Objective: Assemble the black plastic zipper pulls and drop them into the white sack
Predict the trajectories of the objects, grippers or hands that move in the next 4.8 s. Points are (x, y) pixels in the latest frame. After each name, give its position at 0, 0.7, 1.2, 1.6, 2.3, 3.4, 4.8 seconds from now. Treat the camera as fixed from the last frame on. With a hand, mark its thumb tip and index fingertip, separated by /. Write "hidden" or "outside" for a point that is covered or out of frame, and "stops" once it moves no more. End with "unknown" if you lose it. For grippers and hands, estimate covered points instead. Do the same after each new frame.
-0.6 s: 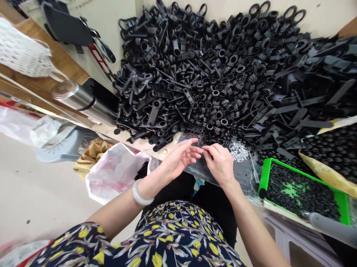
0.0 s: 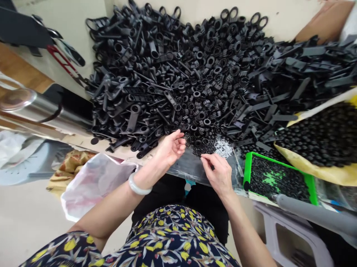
black zipper pull body with ring: hidden (186, 156) (173, 165) (173, 163) (181, 158) (186, 157) (186, 157)
left hand: (181, 130)/(184, 134) (184, 154)/(175, 159) (172, 166)/(168, 170) (177, 169)/(170, 163) (180, 163)/(178, 157) (198, 172)/(199, 174) (202, 174)/(199, 177)
right hand: (205, 159)/(202, 157) (203, 160)/(202, 160) (202, 158)/(202, 160) (200, 159)/(201, 159) (194, 158)/(192, 159) (205, 173)/(204, 167) (203, 176)/(217, 160)

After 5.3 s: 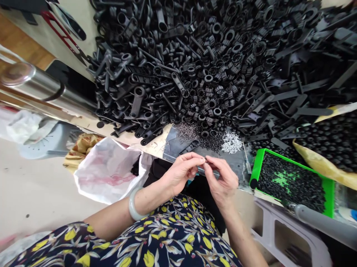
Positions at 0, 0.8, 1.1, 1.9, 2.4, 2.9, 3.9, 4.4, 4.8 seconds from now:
black zipper pull body with ring: (189, 148) (189, 148) (189, 148) (189, 148) (189, 148) (191, 148) (200, 160) stops
left hand: (206, 161)/(203, 163) (204, 161)/(204, 164) (205, 161)/(204, 164) (205, 160)/(203, 163) (207, 161)/(206, 167) (193, 154)/(192, 146) (206, 170)/(206, 155) (204, 169)/(204, 155) (202, 170)/(203, 155)
right hand: (207, 165)/(206, 158) (206, 165)/(205, 159) (207, 164)/(205, 159) (206, 164)/(205, 159) (206, 164)/(205, 160) (208, 162)/(206, 159) (207, 168)/(206, 166) (205, 166)/(201, 161) (205, 167)/(201, 162)

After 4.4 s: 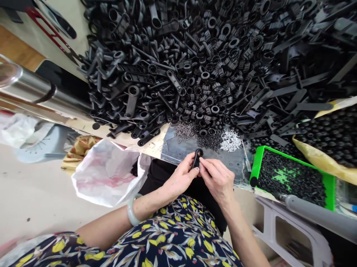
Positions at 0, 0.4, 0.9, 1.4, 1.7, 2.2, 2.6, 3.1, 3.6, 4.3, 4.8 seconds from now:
black zipper pull body with ring: (197, 159) (197, 160) (198, 161) (197, 161) (196, 161) (196, 160) (196, 160) (193, 161) (188, 163) (191, 150) (191, 154)
left hand: (202, 169)/(203, 154) (201, 170)/(202, 154) (200, 171)/(202, 155) (200, 171)/(202, 154) (201, 169)/(203, 154) (199, 171)/(202, 155) (198, 172)/(200, 154) (195, 175)/(200, 153) (198, 166)/(195, 159) (201, 146)/(194, 145) (199, 150)/(192, 149)
right hand: (203, 165)/(199, 160) (204, 167)/(200, 161) (204, 166)/(202, 162) (203, 165)/(202, 163) (204, 164)/(201, 160) (202, 161)/(202, 163) (201, 161)/(201, 162) (203, 169)/(197, 164) (215, 167)/(207, 158) (241, 127)/(246, 119) (247, 120)/(242, 113)

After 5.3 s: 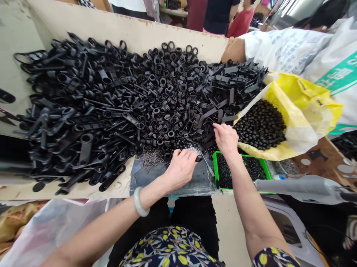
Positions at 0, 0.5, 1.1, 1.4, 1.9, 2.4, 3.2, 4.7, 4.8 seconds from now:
left hand: (193, 163)/(197, 162) (188, 156)/(196, 155) (188, 154)/(196, 152) (185, 161)/(195, 162) (187, 154)/(197, 155) (184, 164)/(194, 164) (181, 177)/(188, 175) (185, 183)/(192, 180) (185, 180)/(192, 177)
right hand: (217, 128)/(214, 125) (216, 132)/(212, 128) (203, 151)/(197, 147) (203, 156)/(196, 149) (203, 150)/(200, 148) (201, 154)/(196, 153) (194, 150)/(191, 149) (205, 153)/(203, 153) (203, 155)/(201, 155)

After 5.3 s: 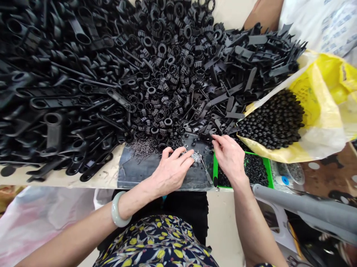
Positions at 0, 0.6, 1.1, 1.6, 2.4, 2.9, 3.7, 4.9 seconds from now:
black zipper pull body with ring: hidden hidden hidden hidden hidden hidden (185, 157) (162, 179)
left hand: (183, 166)/(192, 164) (186, 172)/(197, 170) (204, 148)/(210, 148) (199, 133)/(206, 134) (187, 131)/(193, 133) unknown
right hand: (215, 140)/(211, 137) (226, 122)/(225, 113) (219, 114)/(225, 99) (254, 111)/(252, 108) (224, 137)/(225, 138) (203, 129)/(204, 131) (196, 136)/(193, 133) (198, 160)/(199, 153)

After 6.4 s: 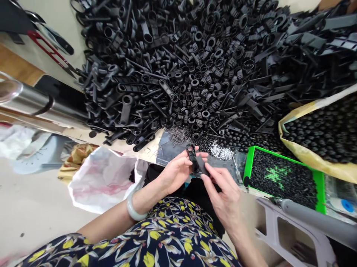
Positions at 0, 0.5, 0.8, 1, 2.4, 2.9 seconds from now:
black zipper pull body with ring: (193, 158) (194, 159) (196, 160) (196, 160) (182, 165) (186, 160)
flat black cover strip: (201, 166) (200, 166) (200, 169) (200, 169) hidden (192, 162)
left hand: (195, 163)/(200, 149) (199, 160)/(202, 151) (202, 159)/(204, 152) (204, 159)/(206, 153) (188, 171)/(193, 170) (173, 158)/(178, 146)
right hand: (206, 176)/(205, 164) (202, 176)/(202, 163) (200, 177)/(202, 163) (201, 176)/(202, 162) (181, 178)/(176, 174) (192, 167)/(192, 161)

